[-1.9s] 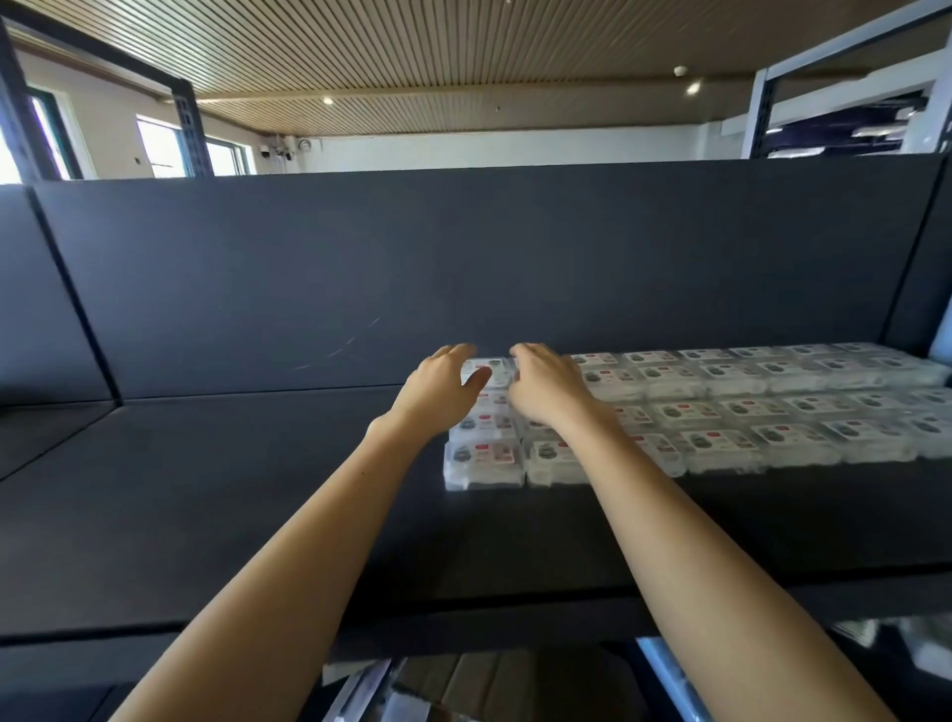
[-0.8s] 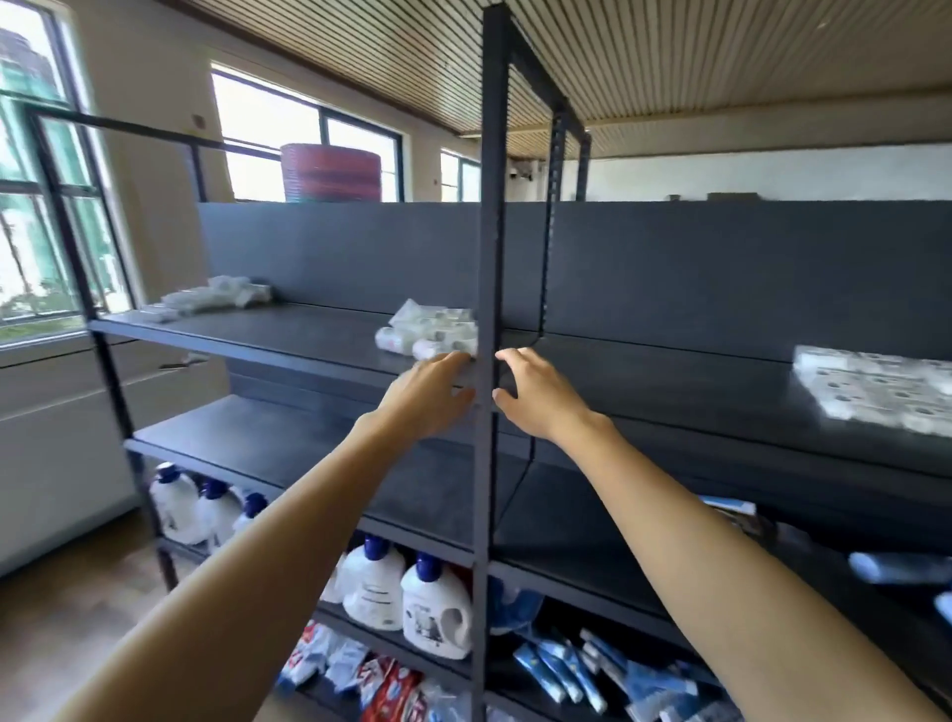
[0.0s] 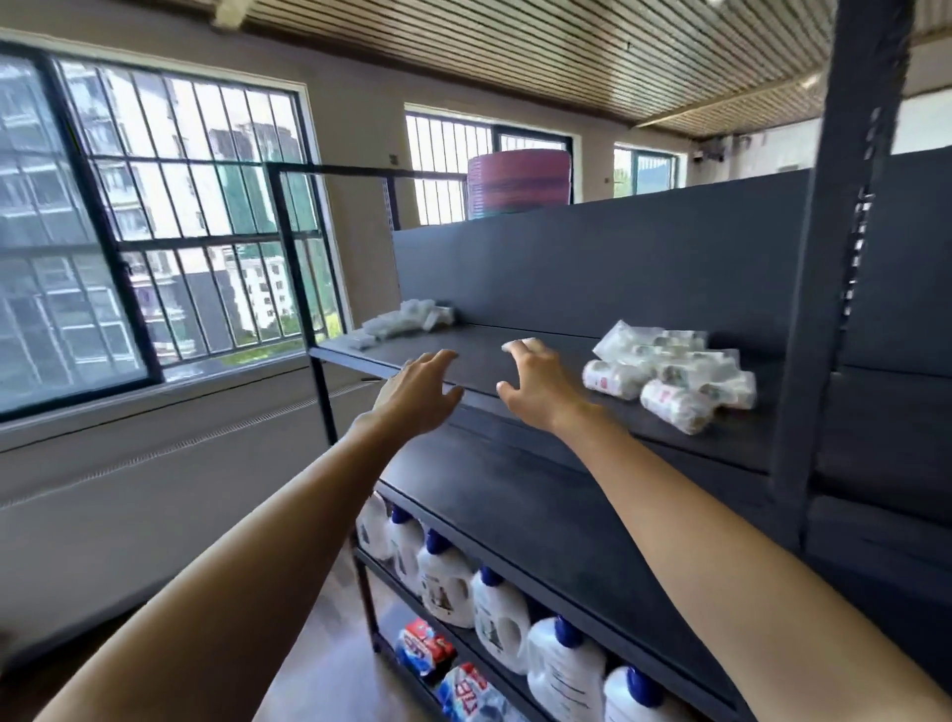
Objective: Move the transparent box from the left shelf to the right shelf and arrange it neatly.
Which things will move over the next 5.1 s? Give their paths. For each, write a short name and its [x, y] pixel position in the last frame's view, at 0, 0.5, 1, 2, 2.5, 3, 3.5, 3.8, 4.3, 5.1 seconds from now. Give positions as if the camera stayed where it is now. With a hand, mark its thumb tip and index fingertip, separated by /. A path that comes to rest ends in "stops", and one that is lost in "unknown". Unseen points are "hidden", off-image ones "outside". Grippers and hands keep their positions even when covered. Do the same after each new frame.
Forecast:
transparent plastic box with label: hidden [363, 341] [363, 341] [376, 340] [393, 337] [430, 325] [469, 337] [491, 352] [616, 430] outside
transparent plastic box with label: hidden [433, 320] [433, 320] [427, 314] [434, 323] [471, 333] [518, 359] [558, 381] [763, 513] outside
left hand: [463, 390]/[455, 355] [401, 354]/[394, 328] [350, 349]/[351, 332] [389, 340]/[390, 333] [406, 337]/[399, 330] [434, 333]/[430, 326] [472, 351]/[492, 331] [492, 380]/[521, 351] [632, 480]/[667, 443] outside
right hand: [500, 381]/[507, 348] [432, 354]/[435, 330] [377, 347]/[382, 331] [411, 321]/[421, 306] [424, 330]/[432, 316] [454, 334]/[465, 324] [485, 362]/[504, 336] [517, 388]/[540, 353] [693, 526]/[739, 466] outside

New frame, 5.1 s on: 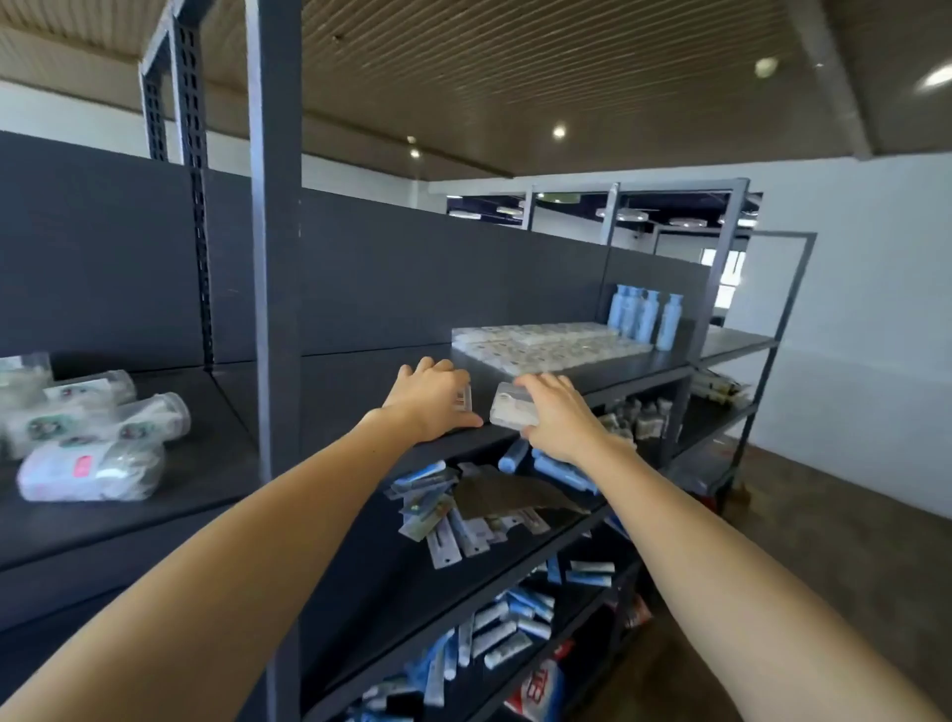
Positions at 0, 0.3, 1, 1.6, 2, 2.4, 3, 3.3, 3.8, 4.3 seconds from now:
transparent plastic box with label: [460, 397] [458, 366] [435, 366] [436, 359] [427, 357] [425, 360] [425, 361] [420, 359] [425, 357] [487, 328]
transparent plastic box with label: [515, 406] [501, 374] [466, 366] [469, 350] [465, 353] [467, 356] [461, 362] [462, 359] [466, 349] [519, 327]
left hand: [483, 420]/[465, 384] [479, 379]/[461, 361] [455, 373]/[428, 369] [445, 371]/[421, 351] [438, 367]/[403, 342] [435, 370]/[403, 346] [435, 370]/[407, 354] [430, 367]/[402, 353] [435, 367]/[410, 346] [497, 340]/[477, 320]
right hand: [524, 429]/[515, 380] [507, 394]/[506, 357] [456, 379]/[452, 365] [451, 338]/[455, 355] [440, 353]/[436, 355] [442, 352]/[442, 356] [455, 357]/[436, 359] [453, 368]/[444, 362] [448, 371]/[454, 353] [509, 345]/[510, 328]

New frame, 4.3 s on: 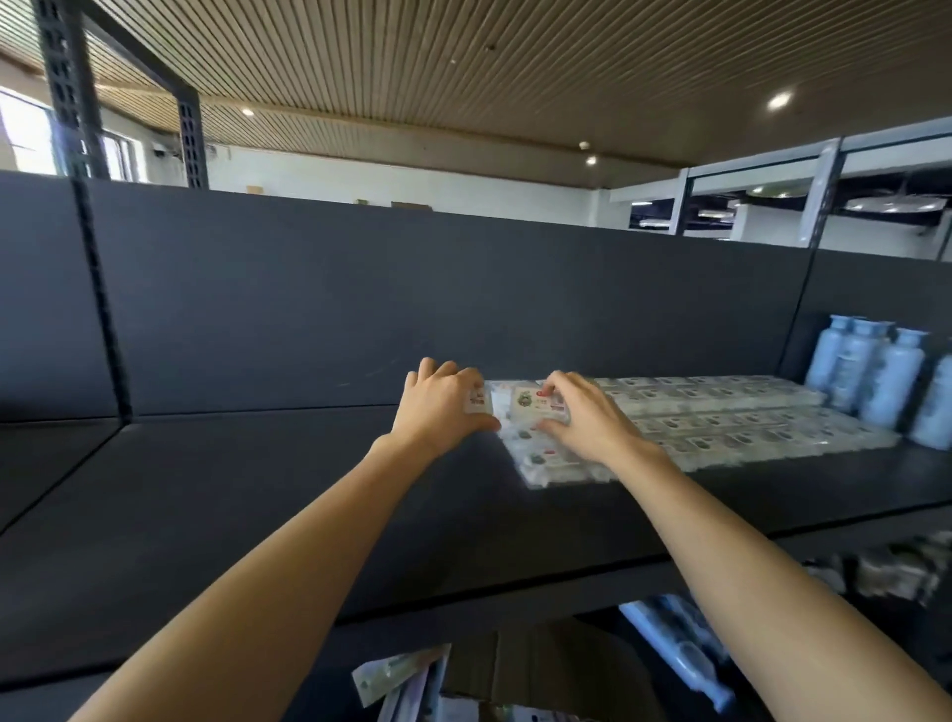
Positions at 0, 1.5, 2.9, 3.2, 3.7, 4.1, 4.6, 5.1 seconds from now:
transparent plastic box with label: [474, 399] [540, 399] [535, 432] [535, 432] hidden hidden hidden hidden
transparent plastic box with label: [537, 402] [599, 398] [596, 443] [596, 443] hidden hidden hidden hidden
left hand: [502, 418]/[480, 380] [534, 412]/[537, 392] [236, 636]/[207, 549] outside unknown
right hand: [537, 424]/[543, 395] [564, 410]/[575, 397] [320, 593]/[319, 513] outside unknown

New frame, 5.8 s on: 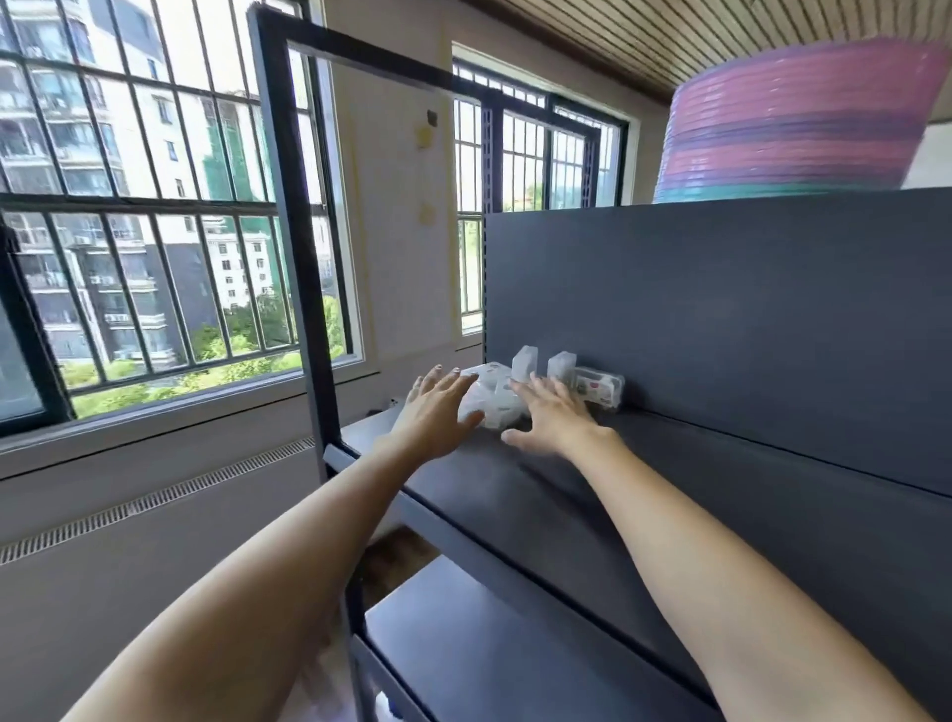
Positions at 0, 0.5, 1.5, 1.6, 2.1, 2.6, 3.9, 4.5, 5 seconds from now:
transparent plastic box with label: [462, 429] [460, 411] [649, 528] [728, 592] hidden hidden hidden hidden hidden
transparent plastic box with label: [503, 409] [504, 410] [777, 583] [886, 665] hidden hidden hidden hidden hidden
left hand: [482, 408]/[473, 368] [486, 422]/[482, 389] [705, 614]/[682, 500] [794, 698]/[764, 555] unknown
right hand: [505, 432]/[512, 376] [533, 417]/[516, 389] [745, 600]/[813, 534] [843, 675]/[940, 599] unknown

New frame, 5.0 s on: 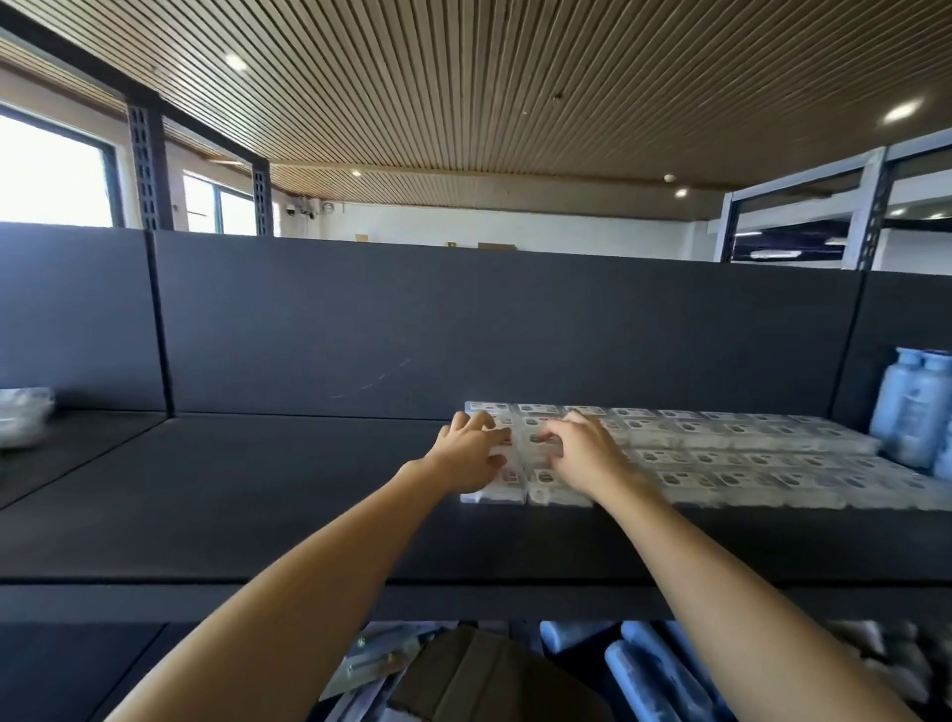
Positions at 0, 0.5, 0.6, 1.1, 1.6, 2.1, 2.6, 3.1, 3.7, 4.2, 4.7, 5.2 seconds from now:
left hand: [504, 453]/[510, 427] [512, 450]/[513, 418] [508, 436]/[503, 401] [262, 488]/[264, 421] outside outside outside outside outside outside outside outside
right hand: [560, 457]/[540, 433] [561, 459]/[540, 432] [548, 457]/[540, 421] [289, 499]/[310, 427] outside outside outside outside outside outside outside outside

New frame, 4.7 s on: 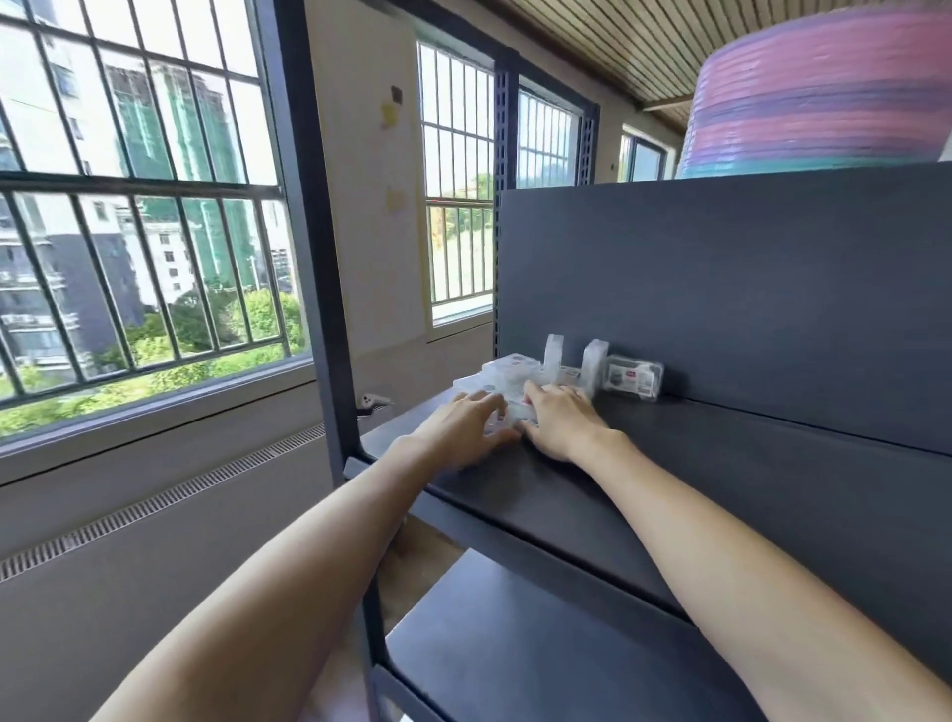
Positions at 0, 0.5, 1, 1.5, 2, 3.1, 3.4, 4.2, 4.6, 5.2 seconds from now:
transparent plastic box with label: [489, 420] [500, 422] [583, 446] [815, 546] outside hidden hidden hidden hidden hidden
transparent plastic box with label: [524, 411] [543, 420] [641, 456] [927, 599] hidden hidden hidden hidden hidden hidden
left hand: [518, 431]/[499, 418] [521, 447]/[516, 402] [604, 474]/[595, 425] [840, 597]/[839, 517] unknown
right hand: [515, 423]/[526, 400] [531, 429]/[564, 400] [627, 496]/[667, 447] [920, 655]/outside unknown

